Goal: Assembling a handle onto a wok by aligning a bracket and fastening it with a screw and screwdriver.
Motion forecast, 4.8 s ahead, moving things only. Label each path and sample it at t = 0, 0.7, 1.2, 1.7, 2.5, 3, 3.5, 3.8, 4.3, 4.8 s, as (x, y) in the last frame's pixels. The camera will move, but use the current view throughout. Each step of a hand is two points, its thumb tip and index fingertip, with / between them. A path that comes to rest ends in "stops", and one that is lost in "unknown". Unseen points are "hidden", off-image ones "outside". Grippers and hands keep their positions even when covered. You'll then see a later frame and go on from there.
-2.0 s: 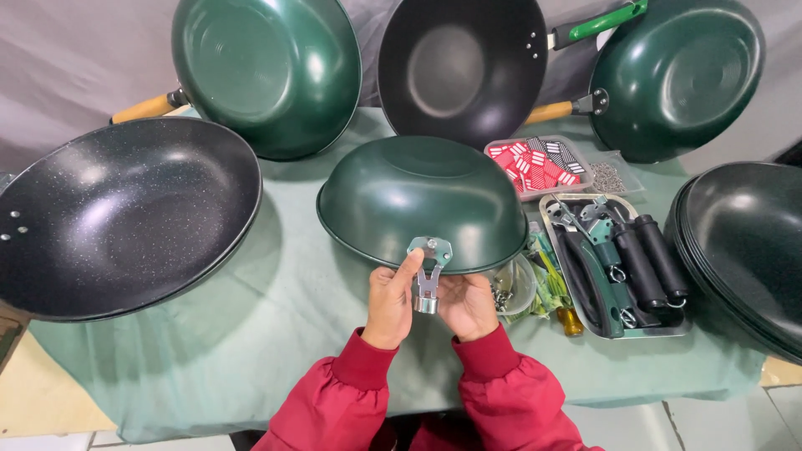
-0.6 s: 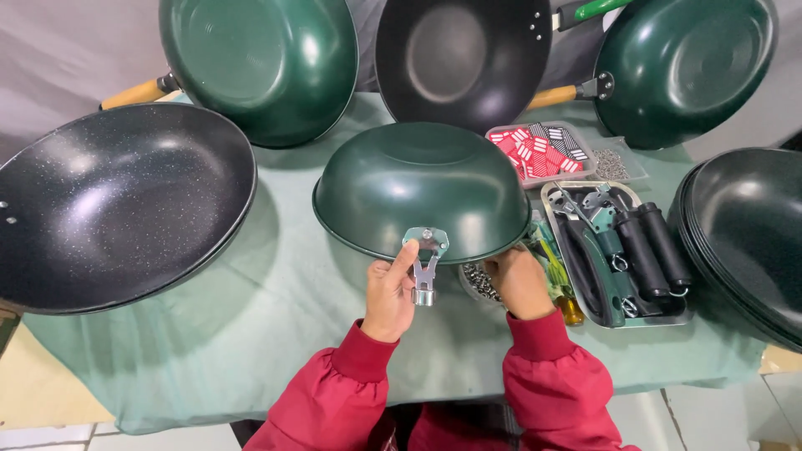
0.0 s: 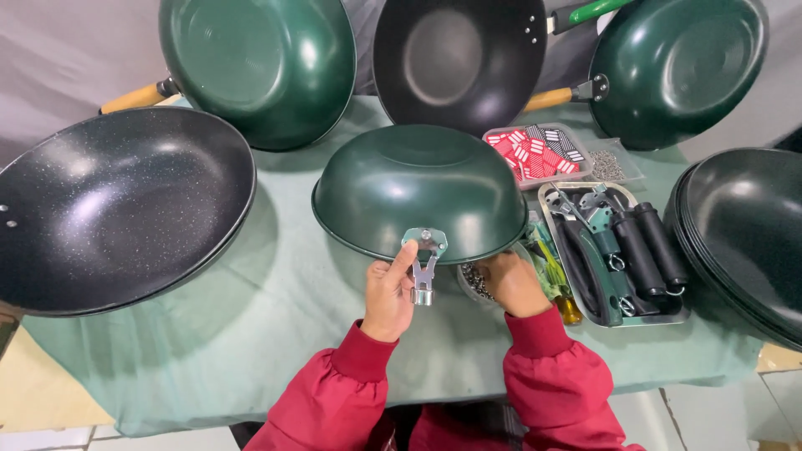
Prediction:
right hand: (483, 273)/(485, 277) (501, 268)/(494, 275) (488, 263)/(494, 272) (510, 272)/(511, 269) (442, 248)/(440, 244) (442, 249)/(447, 242) (493, 242)/(455, 242) (499, 245)/(456, 245) (509, 245)/(470, 244) (495, 265)/(479, 265)

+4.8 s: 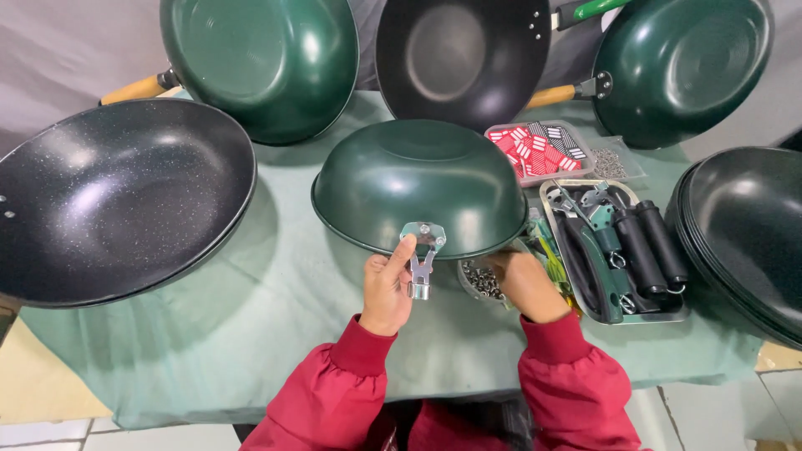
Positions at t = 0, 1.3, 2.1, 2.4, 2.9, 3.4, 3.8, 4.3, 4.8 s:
left hand: (412, 242)/(409, 268) (409, 242)/(407, 269) (404, 239)/(408, 258) (403, 241)/(409, 247) (405, 245)/(412, 243) (403, 234)/(401, 239) (404, 237)/(403, 230) (405, 235)/(401, 231) (402, 234)/(395, 228)
right hand: (493, 263)/(477, 262) (480, 256)/(487, 260) (478, 276)/(485, 276) (489, 260)/(499, 271) (485, 253)/(493, 263) (485, 254)/(486, 259) (456, 259)/(454, 257) (433, 241)/(429, 233) (407, 273)/(405, 268)

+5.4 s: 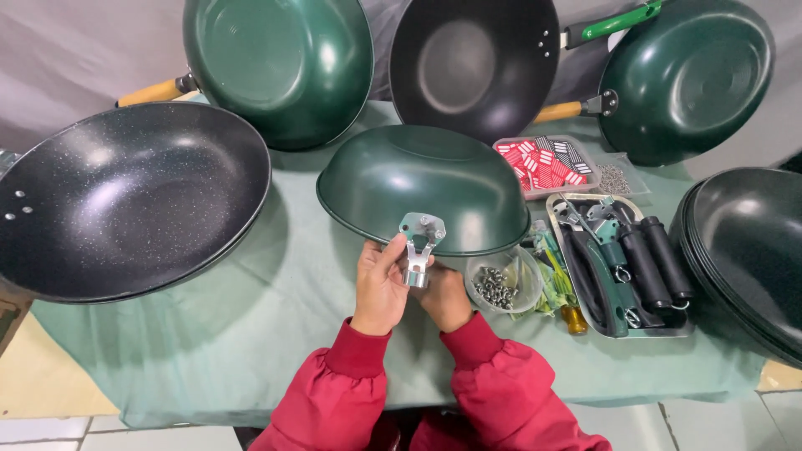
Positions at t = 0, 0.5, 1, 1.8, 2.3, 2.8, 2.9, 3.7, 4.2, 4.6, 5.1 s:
silver metal handle bracket: (419, 248) (421, 250) (433, 256) (428, 256) (434, 254) (443, 254) (442, 256) (441, 271) (443, 268) stops
left hand: (400, 240)/(395, 235) (403, 241)/(399, 236) (417, 241)/(411, 234) (414, 243)/(411, 247) (415, 245)/(411, 251) (422, 245)/(416, 251) (423, 243)/(413, 251) (422, 245)/(414, 254) (421, 248)/(414, 255) (420, 248)/(416, 252) (424, 245)/(421, 250)
right hand: (408, 276)/(416, 276) (443, 214)/(433, 210) (438, 225)/(435, 223) (436, 229)/(436, 209) (441, 291)/(437, 280) (478, 249)/(474, 242) (454, 237)/(441, 231) (429, 231)/(411, 235) (426, 240)/(431, 235) (430, 240)/(427, 237) (432, 239)/(424, 220)

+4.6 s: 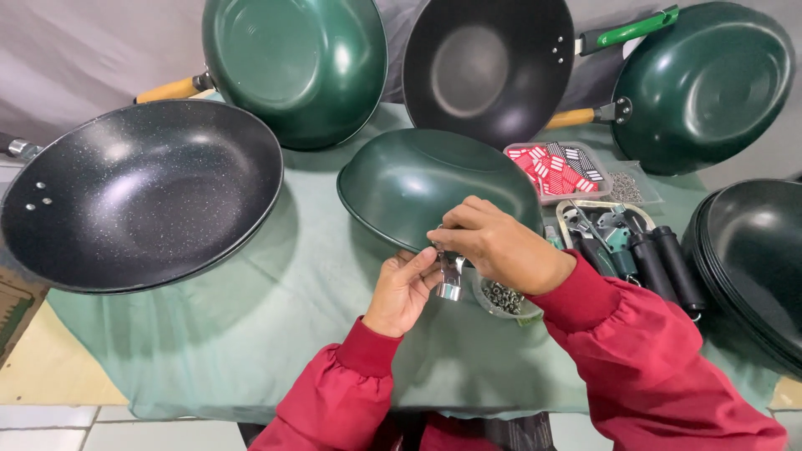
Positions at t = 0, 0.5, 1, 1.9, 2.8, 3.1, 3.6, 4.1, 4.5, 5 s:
green wok with black speckled interior: (440, 195) (439, 195) (440, 197) (440, 194) (439, 186) (434, 185) (424, 197) (422, 208) (427, 215) (429, 197)
silver metal handle bracket: (450, 268) (449, 268) (448, 263) (441, 255) (418, 235) (408, 234) (372, 235) (355, 252) (361, 261) (334, 232)
round clear tub of screws: (505, 296) (505, 296) (505, 296) (505, 296) (523, 249) (531, 240) (524, 244) stops
left hand: (429, 252)/(426, 256) (434, 250)/(431, 254) (431, 253)/(428, 257) (420, 245)/(415, 254) (397, 234)/(400, 231) (389, 232)/(394, 224) (352, 238)/(360, 227) (323, 261)/(331, 261) (318, 227)/(305, 187) (307, 231)/(310, 200)
right hand: (441, 244)/(438, 242) (443, 244)/(435, 225) (473, 229)/(465, 252) (540, 224)/(506, 219) (504, 259)/(500, 253) (521, 242)/(551, 211) (519, 200)/(521, 180) (521, 199)/(522, 186) (530, 201)/(529, 190) (541, 227)/(558, 212)

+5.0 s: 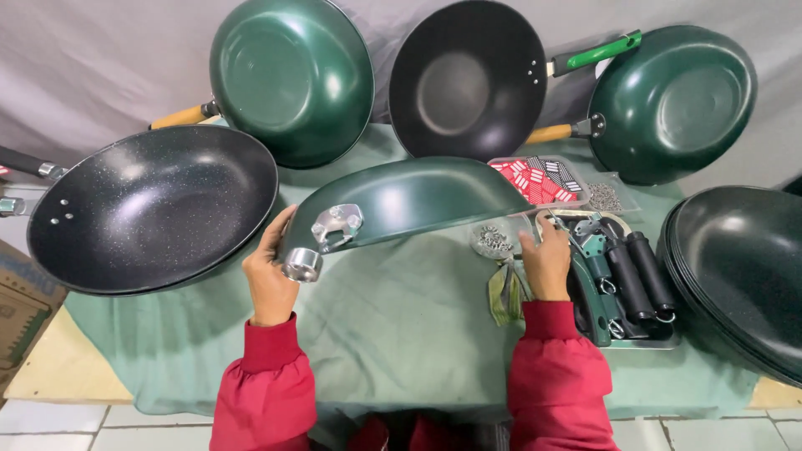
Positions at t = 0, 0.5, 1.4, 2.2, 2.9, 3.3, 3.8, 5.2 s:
green wok with black speckled interior: (411, 205) (427, 210) (451, 197) (444, 199) (438, 204) stops
silver metal handle bracket: (322, 239) (321, 193) (324, 193) (316, 196) (312, 200) stops
yellow-handled screwdriver: (560, 325) (560, 325) (560, 325) (560, 325) (560, 325) (560, 325) (560, 327) (553, 359)
left hand: (294, 236)/(295, 207) (311, 236)/(311, 224) (377, 257)/(379, 255) (354, 209)/(354, 205) (344, 209)/(344, 203) (343, 210)/(343, 205) (342, 214)/(340, 204) (342, 215)/(337, 203)
right hand: (523, 234)/(539, 220) (515, 226)/(513, 219) (516, 222)/(520, 222) (524, 220)/(525, 226) (590, 270)/(590, 260) (596, 270)/(596, 266) (558, 339)/(560, 327) (547, 381)/(560, 345)

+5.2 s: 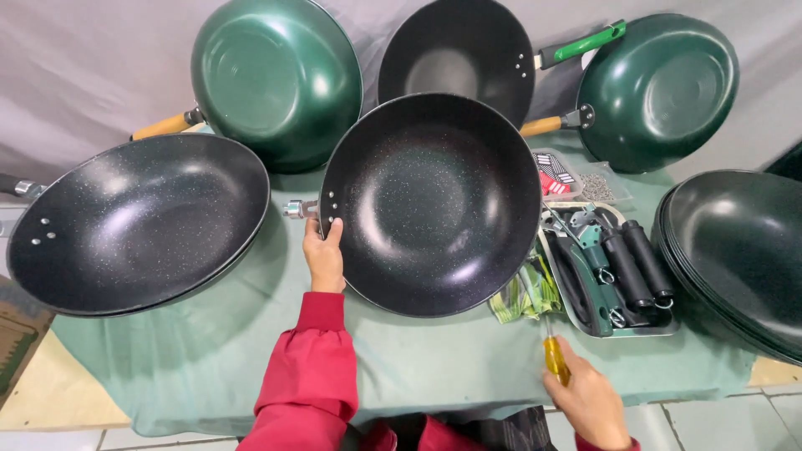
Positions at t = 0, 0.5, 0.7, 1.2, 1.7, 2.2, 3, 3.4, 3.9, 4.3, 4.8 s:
yellow-handled screwdriver: (553, 351) (584, 362) (489, 280) (414, 210) (410, 214) (411, 214) (419, 208) stops
left hand: (336, 219)/(330, 207) (336, 219)/(330, 203) (337, 219)/(330, 204) (340, 218)/(330, 202) (339, 219)/(335, 207) (339, 221)/(333, 207) (343, 217)/(345, 218) (341, 216)/(344, 219) (338, 219)/(340, 220) (339, 222)/(329, 204) (338, 226)/(323, 205)
right hand: (548, 373)/(558, 337) (623, 390)/(604, 359) (519, 305)/(511, 273) (439, 224)/(436, 203) (436, 225)/(433, 206) (438, 224)/(433, 207) (458, 212)/(455, 202) (467, 217)/(473, 194) (472, 214)/(472, 197) (464, 214)/(464, 192) (470, 213)/(469, 200)

